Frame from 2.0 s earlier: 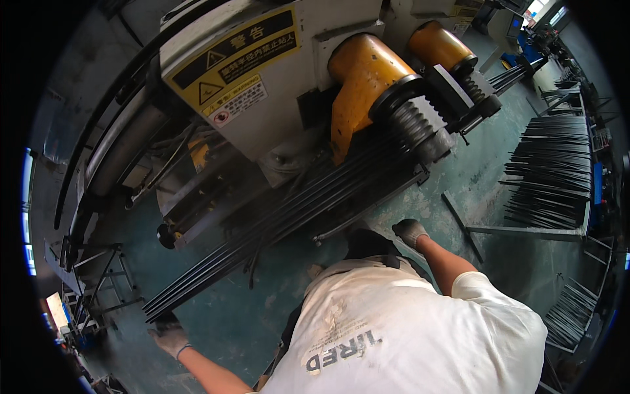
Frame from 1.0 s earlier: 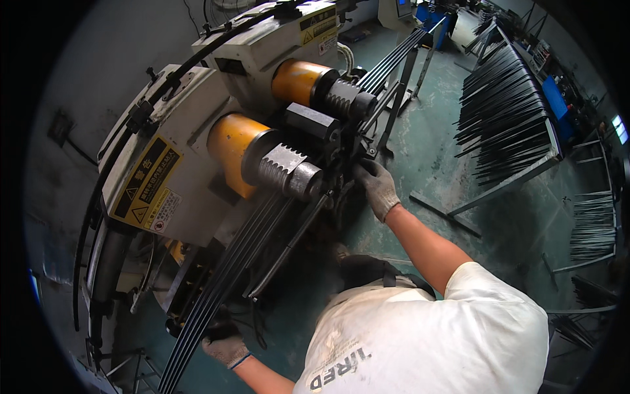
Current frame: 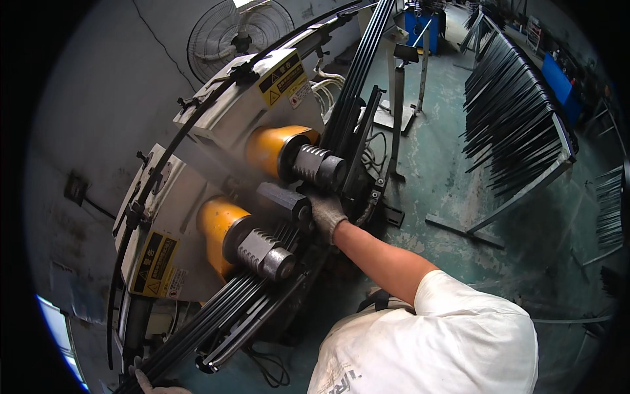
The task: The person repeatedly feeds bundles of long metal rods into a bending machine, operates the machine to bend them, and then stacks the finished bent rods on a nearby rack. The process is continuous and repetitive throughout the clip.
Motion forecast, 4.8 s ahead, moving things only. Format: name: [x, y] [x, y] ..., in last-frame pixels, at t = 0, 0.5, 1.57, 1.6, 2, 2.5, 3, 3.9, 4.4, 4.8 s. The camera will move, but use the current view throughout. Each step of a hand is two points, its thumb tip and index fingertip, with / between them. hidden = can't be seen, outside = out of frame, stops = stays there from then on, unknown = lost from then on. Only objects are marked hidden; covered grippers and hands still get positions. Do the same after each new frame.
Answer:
bundle of long dark metal rods: [303, 219] [301, 216] [309, 224] [307, 221] [307, 218] [304, 214] [307, 227] [303, 219] [358, 264] outside
left hand: [136, 368]/[134, 357] [86, 280]/[94, 265] [125, 186]/[110, 172] [127, 187]/[112, 173] [118, 171]/[104, 168] [105, 176]/[94, 179] [114, 206]/[105, 198] [120, 218]/[124, 208] outside unknown
right hand: [304, 188]/[301, 188] [298, 188]/[297, 181] [294, 182]/[291, 181] [295, 184]/[293, 182] [298, 191]/[296, 181] [298, 191]/[296, 183] [300, 202]/[297, 200] [306, 197]/[302, 192] [340, 211]/[331, 214] [321, 381]/[321, 377]

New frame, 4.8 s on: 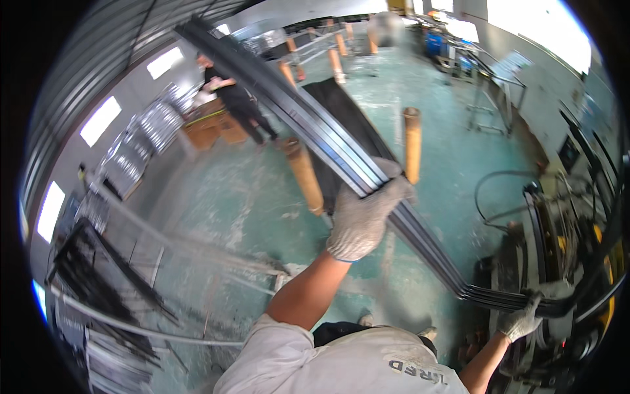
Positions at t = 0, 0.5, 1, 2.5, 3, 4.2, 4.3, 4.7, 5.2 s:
bundle of long dark metal rods: [507, 301] [306, 208] [122, 177] hidden hidden hidden hidden hidden hidden
left hand: [402, 186]/[397, 171] [162, 260]/[159, 255] [109, 283]/[110, 278] [290, 152]/[283, 149] [288, 153]/[282, 150] [282, 159]/[280, 162] [280, 170]/[279, 173] [291, 193]/[291, 196] [312, 196]/[313, 200]
right hand: [540, 295]/[534, 294] [342, 152]/[349, 154] [85, 164]/[89, 156] [322, 196]/[339, 191] [326, 200]/[335, 202] [326, 203]/[334, 203] [326, 201]/[335, 202] [335, 194]/[338, 196] [337, 223]/[341, 230]

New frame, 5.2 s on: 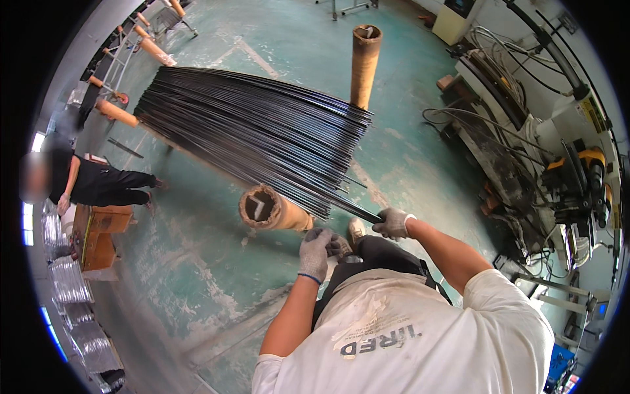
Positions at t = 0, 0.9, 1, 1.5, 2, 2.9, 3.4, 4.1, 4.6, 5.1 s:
bundle of long dark metal rods: [266, 165] [287, 147] [326, 169] [431, 227] [549, 188] [585, 197] [579, 193] [583, 198] [575, 197] [588, 185]
left hand: [327, 230]/[328, 232] [347, 227]/[351, 232] [348, 201]/[354, 208] [368, 178]/[372, 182] [513, 76]/[511, 74] [526, 75]/[529, 80] [540, 90]/[542, 95] [545, 97]/[547, 104] [553, 113]/[553, 118] [541, 92]/[540, 97]
right hand: [372, 226]/[378, 227] [380, 200]/[384, 202] [437, 232]/[440, 231] [495, 267]/[498, 268] [554, 250]/[557, 247] [591, 213]/[589, 208] [584, 206]/[580, 204] [585, 222]/[582, 217] [559, 233]/[553, 232] [549, 220]/[545, 221]

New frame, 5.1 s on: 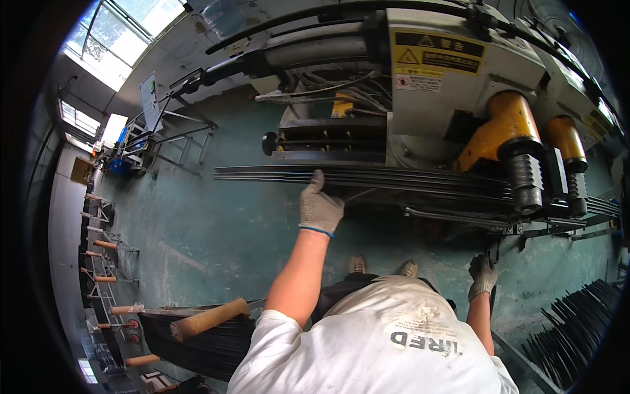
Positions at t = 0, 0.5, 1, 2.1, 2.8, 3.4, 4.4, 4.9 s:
bundle of long dark metal rods: [512, 192] [502, 189] [501, 189] [505, 200] [481, 218] [505, 186] [541, 202] [551, 199]
left hand: [316, 170]/[329, 164] [219, 169]/[223, 164] [225, 169]/[222, 165] [206, 182]/[216, 175] [339, 201]/[351, 200] [342, 190]/[354, 182] [290, 26]/[302, 21] outside
right hand: [485, 253]/[481, 255] [445, 273]/[443, 275] [451, 268]/[448, 270] [441, 264]/[440, 271] [473, 254]/[475, 255] [497, 263]/[496, 263] [551, 183]/[543, 178] [554, 175]/[549, 170]

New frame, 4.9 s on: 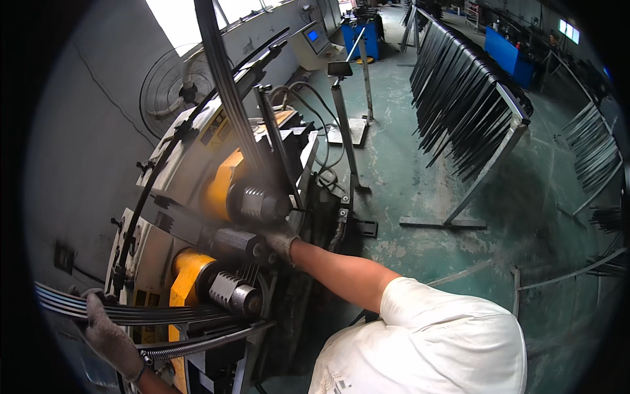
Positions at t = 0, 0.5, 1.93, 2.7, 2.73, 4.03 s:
bundle of long dark metal rods: [258, 254] [258, 260] [263, 254] [259, 252] [260, 254] [356, 359]
left hand: [87, 297]/[92, 293] [97, 261]/[94, 252] [66, 268]/[71, 263] [99, 289]/[96, 276] [97, 289]/[94, 279] unknown
right hand: [247, 230]/[249, 224] [251, 229]/[250, 220] [254, 231]/[252, 230] [267, 235]/[262, 235] [268, 235]/[262, 236] [280, 323]/[277, 282]

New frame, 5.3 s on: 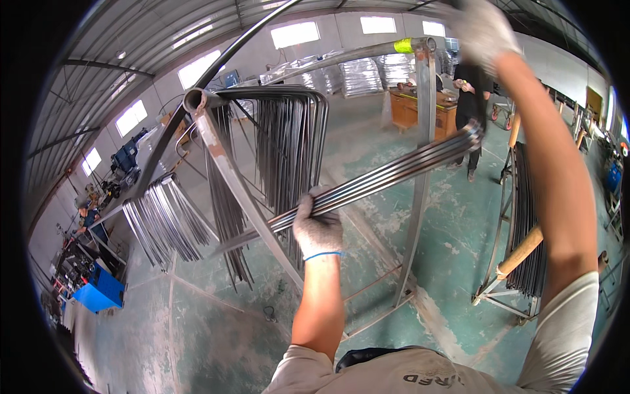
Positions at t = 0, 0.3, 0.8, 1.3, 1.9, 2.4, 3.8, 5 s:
bundle of long dark metal rods: [477, 84] [272, 114] hidden hidden hidden hidden hidden hidden
left hand: [306, 197]/[308, 194] [293, 209]/[304, 206] [430, 325]/[432, 330] outside unknown
right hand: [466, 13]/outside [294, 137]/[294, 134] [449, 321]/[461, 309] unknown

